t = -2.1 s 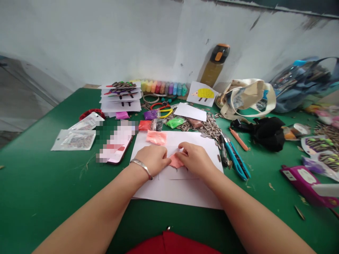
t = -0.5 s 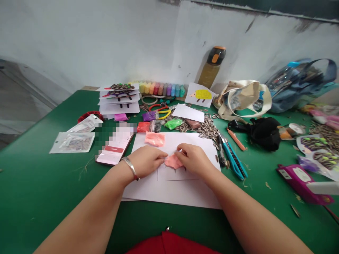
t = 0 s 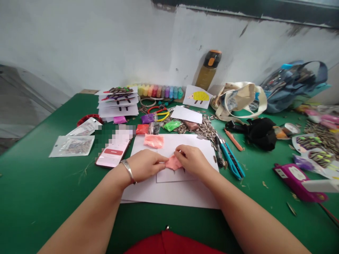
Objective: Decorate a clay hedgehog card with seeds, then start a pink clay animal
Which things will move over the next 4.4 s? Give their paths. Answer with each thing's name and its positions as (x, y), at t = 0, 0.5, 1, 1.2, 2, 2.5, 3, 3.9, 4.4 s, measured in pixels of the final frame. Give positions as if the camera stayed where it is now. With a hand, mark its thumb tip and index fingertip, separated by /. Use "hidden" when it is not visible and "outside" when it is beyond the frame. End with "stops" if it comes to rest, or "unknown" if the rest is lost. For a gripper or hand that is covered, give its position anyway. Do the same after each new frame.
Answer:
left hand: (166, 164)/(167, 168) (171, 165)/(172, 167) (172, 164)/(174, 157) (173, 165)/(176, 158) (174, 166)/(176, 153) (175, 168)/(178, 160) (174, 167)/(177, 155) (171, 162)/(174, 153) (172, 162)/(174, 153)
right hand: (178, 152)/(176, 155) (180, 154)/(177, 155) (185, 157)/(181, 159) (184, 153)/(183, 160) (186, 158)/(181, 156) (187, 157)/(182, 154) (187, 155)/(184, 155) (178, 167)/(181, 164) (182, 163)/(182, 161)

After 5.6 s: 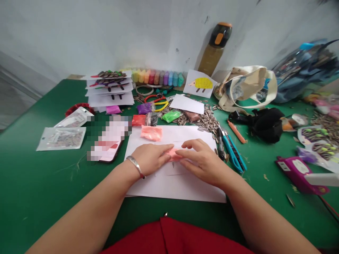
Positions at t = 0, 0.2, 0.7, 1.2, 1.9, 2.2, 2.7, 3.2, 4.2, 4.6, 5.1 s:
right hand: (183, 161)/(176, 156) (182, 164)/(176, 161) (183, 170)/(174, 161) (182, 171)/(174, 161) (185, 170)/(176, 164) (187, 169)/(177, 162) (191, 166)/(181, 158) (191, 166)/(183, 162) (187, 158)/(187, 155) (185, 155)/(187, 153) (185, 154)/(187, 153)

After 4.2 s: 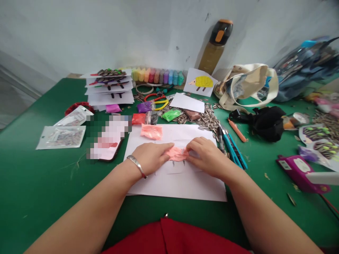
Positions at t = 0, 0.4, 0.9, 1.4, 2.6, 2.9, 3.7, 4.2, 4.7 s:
flattened pink clay piece: (177, 153) (176, 153) (176, 154) (178, 154) (177, 154) (176, 154) (176, 154) (177, 154) (169, 153)
right hand: (187, 156)/(188, 154) (185, 153)/(188, 152) (185, 152)/(187, 152) (189, 149)/(188, 150) (187, 148)/(187, 151) (183, 149)/(186, 149) (183, 147)/(186, 150) (184, 145)/(185, 148) (174, 158)/(169, 148)

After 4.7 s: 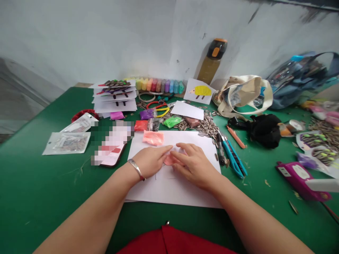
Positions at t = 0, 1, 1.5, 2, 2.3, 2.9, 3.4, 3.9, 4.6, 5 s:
right hand: (175, 164)/(171, 154) (170, 165)/(170, 157) (174, 165)/(172, 157) (178, 164)/(174, 149) (176, 165)/(173, 156) (180, 166)/(174, 154) (179, 168)/(176, 158) stops

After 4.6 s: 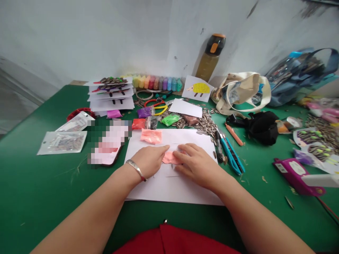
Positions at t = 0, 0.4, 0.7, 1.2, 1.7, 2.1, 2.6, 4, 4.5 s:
right hand: (178, 165)/(174, 157) (180, 163)/(176, 156) (182, 163)/(177, 155) (182, 162)/(176, 156) (180, 164)/(175, 157) (183, 164)/(177, 158) (185, 161)/(178, 157) (187, 161)/(181, 152) (188, 160)/(181, 153)

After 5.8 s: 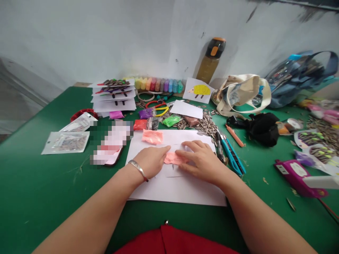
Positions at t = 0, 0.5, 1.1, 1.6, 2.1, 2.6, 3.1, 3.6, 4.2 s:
flattened pink clay piece: (174, 158) (173, 158) (173, 159) (173, 158) (177, 158) (178, 159) (181, 159) stops
left hand: (164, 155)/(170, 147) (164, 155)/(170, 147) (163, 155)/(170, 147) (163, 155)/(169, 147) (166, 156)/(171, 149) (169, 157)/(170, 148) (179, 164)/(174, 162) stops
right hand: (182, 165)/(177, 153) (182, 164)/(176, 154) (180, 166)/(175, 156) (179, 167)/(175, 154) (191, 162)/(183, 153) (200, 160)/(190, 154) (194, 156)/(191, 155) (188, 161)/(195, 163) (191, 161)/(196, 163)

